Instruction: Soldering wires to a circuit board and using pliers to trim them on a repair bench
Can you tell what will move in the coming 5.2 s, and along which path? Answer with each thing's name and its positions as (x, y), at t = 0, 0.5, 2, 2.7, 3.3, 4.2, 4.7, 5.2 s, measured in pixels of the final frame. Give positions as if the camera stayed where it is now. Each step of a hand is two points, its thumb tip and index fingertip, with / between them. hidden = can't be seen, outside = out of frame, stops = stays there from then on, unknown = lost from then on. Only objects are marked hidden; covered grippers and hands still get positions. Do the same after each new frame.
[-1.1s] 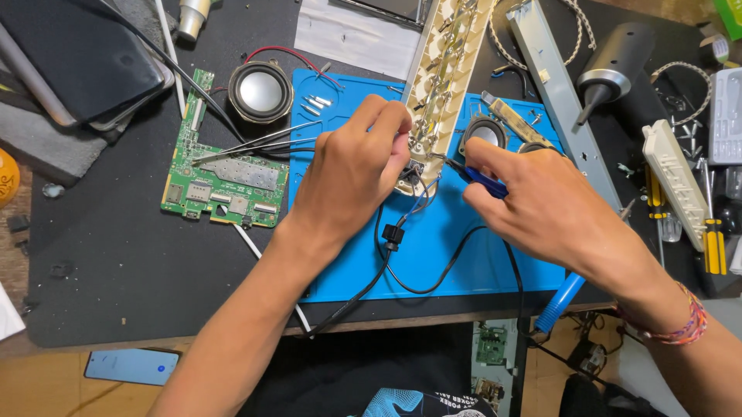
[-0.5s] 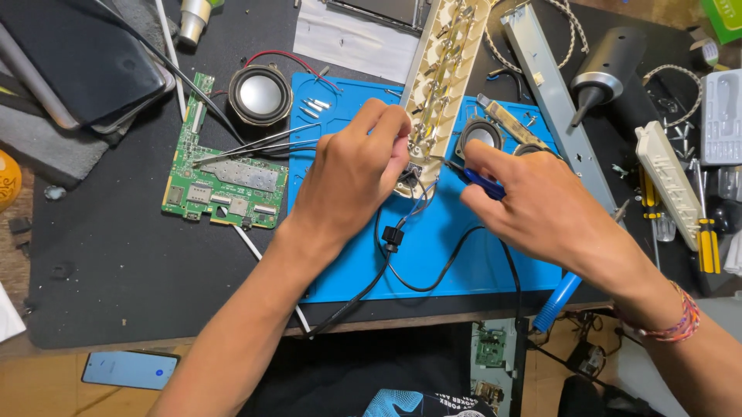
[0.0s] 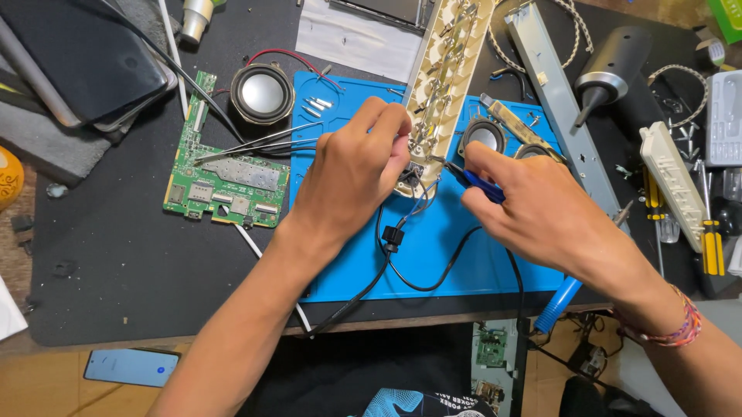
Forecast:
blue-handled cutting pliers: (475, 181) (473, 182) (458, 185) (460, 186) (486, 159) (474, 146) (474, 145) (468, 144)
left hand: (399, 141)/(400, 136) (397, 142)/(400, 138) (398, 145)/(401, 138) (401, 147)/(406, 139) (398, 145)/(407, 138) (409, 137)/(425, 139) stops
right hand: (474, 190)/(479, 183) (472, 190)/(481, 185) (460, 205)/(478, 198) (459, 204)/(476, 195) (485, 172)/(488, 151) (490, 147)/(485, 139) (493, 141)/(489, 130) (489, 141)/(485, 129)

